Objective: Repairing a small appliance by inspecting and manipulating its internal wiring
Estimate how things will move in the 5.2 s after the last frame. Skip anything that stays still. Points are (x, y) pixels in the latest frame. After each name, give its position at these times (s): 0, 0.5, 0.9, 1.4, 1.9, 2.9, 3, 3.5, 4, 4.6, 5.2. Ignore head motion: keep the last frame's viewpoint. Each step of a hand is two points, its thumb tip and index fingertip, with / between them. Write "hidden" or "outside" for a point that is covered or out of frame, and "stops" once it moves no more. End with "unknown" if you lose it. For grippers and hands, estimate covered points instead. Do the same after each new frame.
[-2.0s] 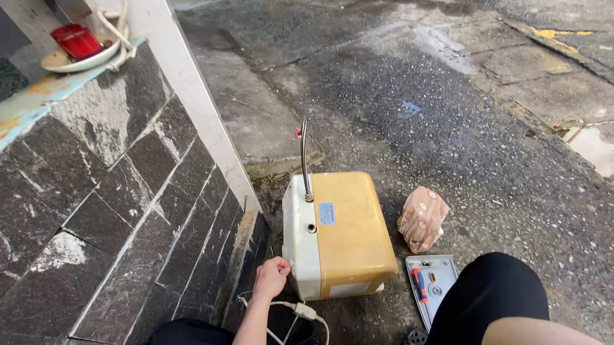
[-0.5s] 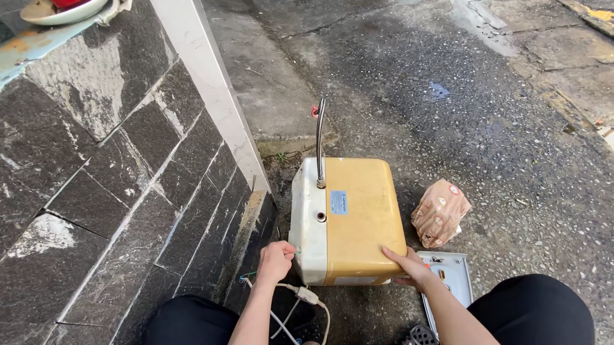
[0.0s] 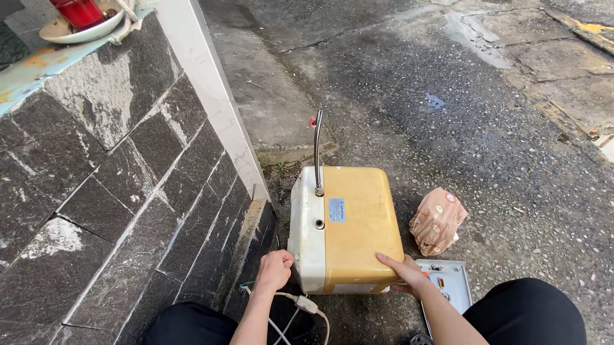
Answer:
left hand: (286, 264)/(293, 260) (279, 267)/(294, 262) (286, 262)/(293, 259) (288, 265)/(295, 261) (282, 265)/(294, 261) (286, 265)/(296, 260) (285, 265)/(296, 260) (290, 265)/(297, 261) (285, 271)/(296, 262) (287, 274)/(292, 264) (294, 281)/(297, 280)

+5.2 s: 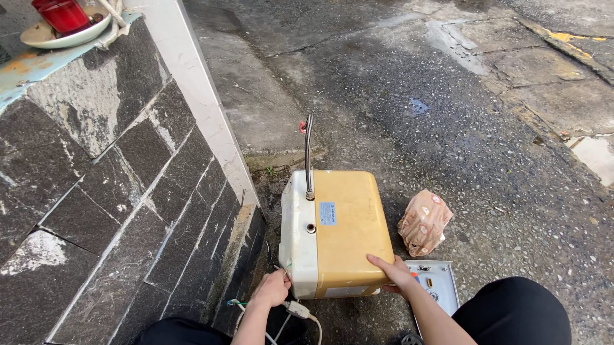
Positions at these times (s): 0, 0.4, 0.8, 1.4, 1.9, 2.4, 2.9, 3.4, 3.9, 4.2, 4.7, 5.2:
left hand: (286, 286)/(289, 285) (285, 274)/(283, 281) (287, 271)/(279, 285) (277, 267)/(286, 271) (279, 269)/(287, 265) stops

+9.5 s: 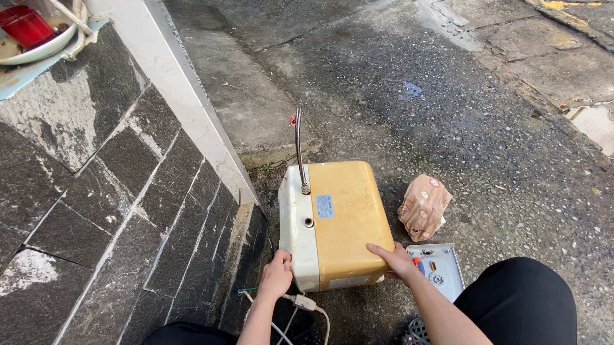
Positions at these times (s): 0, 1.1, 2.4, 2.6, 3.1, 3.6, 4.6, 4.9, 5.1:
right hand: (370, 245)/(383, 245) (370, 245)/(383, 245) (369, 246)/(383, 246) (370, 245)/(381, 246) (370, 245)/(383, 246) (370, 245)/(382, 245) (320, 270)/(327, 234) (309, 288)/(306, 232) (318, 283)/(299, 231)

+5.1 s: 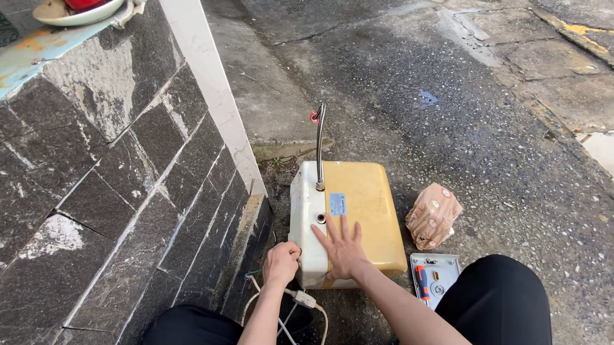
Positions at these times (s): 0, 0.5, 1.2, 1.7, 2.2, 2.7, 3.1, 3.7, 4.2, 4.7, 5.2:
white power cord with green wire: (290, 292) (289, 295) (289, 292) (291, 294) (267, 289) (260, 292) (260, 291) (260, 291) (276, 304) (320, 311) (346, 262)
left hand: (296, 254)/(301, 257) (298, 255)/(302, 254) (300, 254)/(302, 253) (300, 253)/(304, 254) (304, 250)/(301, 255) (298, 254)/(305, 249) (296, 254)/(302, 253) (301, 251)/(307, 251) (298, 229)/(301, 225) (343, 264)/(350, 271) (357, 277)/(353, 261)
right hand: (328, 279)/(313, 226) (368, 238)/(398, 234) (370, 236)/(393, 237) (364, 241)/(400, 228) (363, 271)/(395, 221) (366, 269)/(394, 220) (366, 268)/(394, 219) (364, 269)/(393, 220) (343, 246)/(345, 237) (408, 184)/(393, 201) (426, 182)/(406, 187)

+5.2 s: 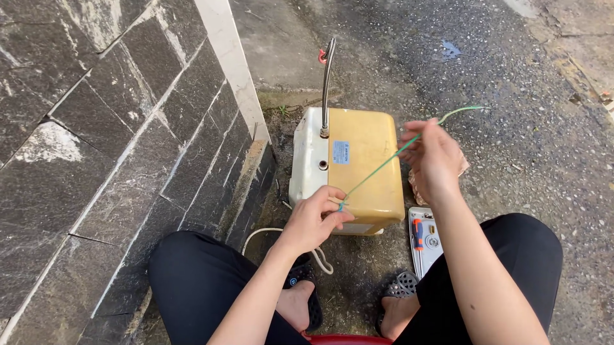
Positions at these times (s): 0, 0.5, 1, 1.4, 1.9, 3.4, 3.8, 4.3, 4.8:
white power cord with green wire: (338, 203) (329, 205) (332, 194) (327, 198) (332, 195) (324, 186) stops
left hand: (347, 217)/(345, 203) (344, 222)/(329, 192) (327, 190)/(331, 197) (344, 204)/(331, 187) (332, 198)/(333, 198) (324, 187)/(322, 183) (322, 188)/(319, 185) (323, 187)/(320, 183) (325, 185)/(323, 181)
right hand: (427, 126)/(406, 131) (338, 190)/(338, 186) (344, 179)/(343, 174) (345, 177)/(345, 174) (343, 198)/(346, 191) (333, 179)/(327, 183) (333, 179)/(326, 177) (332, 180)/(328, 171) (333, 183)/(330, 185)

